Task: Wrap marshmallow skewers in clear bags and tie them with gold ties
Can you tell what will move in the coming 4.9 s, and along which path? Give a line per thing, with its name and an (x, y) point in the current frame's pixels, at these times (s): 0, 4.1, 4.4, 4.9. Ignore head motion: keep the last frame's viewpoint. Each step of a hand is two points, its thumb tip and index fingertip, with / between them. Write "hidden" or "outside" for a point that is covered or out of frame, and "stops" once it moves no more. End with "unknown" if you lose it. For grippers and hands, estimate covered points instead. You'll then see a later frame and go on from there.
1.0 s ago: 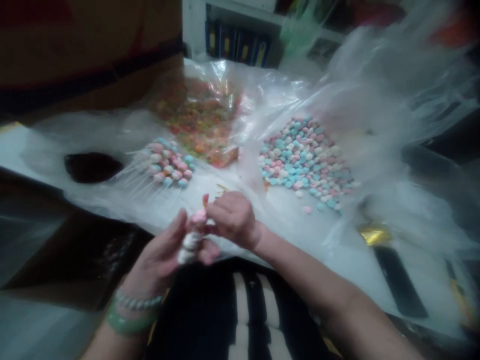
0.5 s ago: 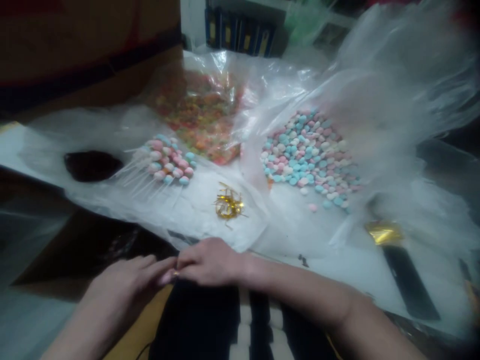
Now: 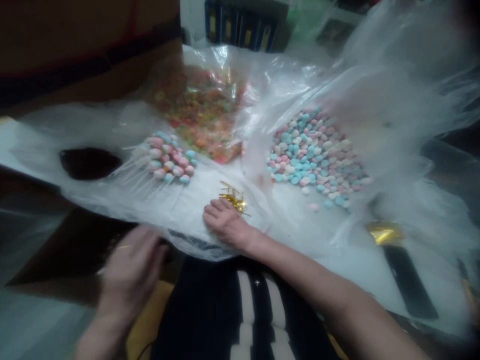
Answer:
stack of small clear printed bags: hidden (321, 192) (237, 195) (219, 221)
right hand: (211, 221)/(206, 221) (328, 204)/(314, 180) (236, 217)/(241, 200) (228, 214)/(225, 200)

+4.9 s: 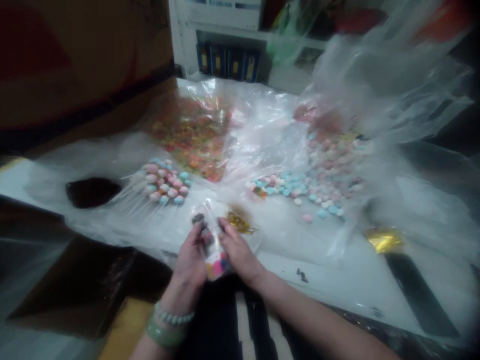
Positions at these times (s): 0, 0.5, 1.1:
stack of small clear printed bags: (211, 240) (210, 242) (199, 253)
left hand: (204, 225)/(214, 221) (206, 231)/(213, 231) (197, 236)/(200, 238)
right hand: (218, 233)/(217, 219) (223, 236)/(217, 233) (212, 261)/(213, 267)

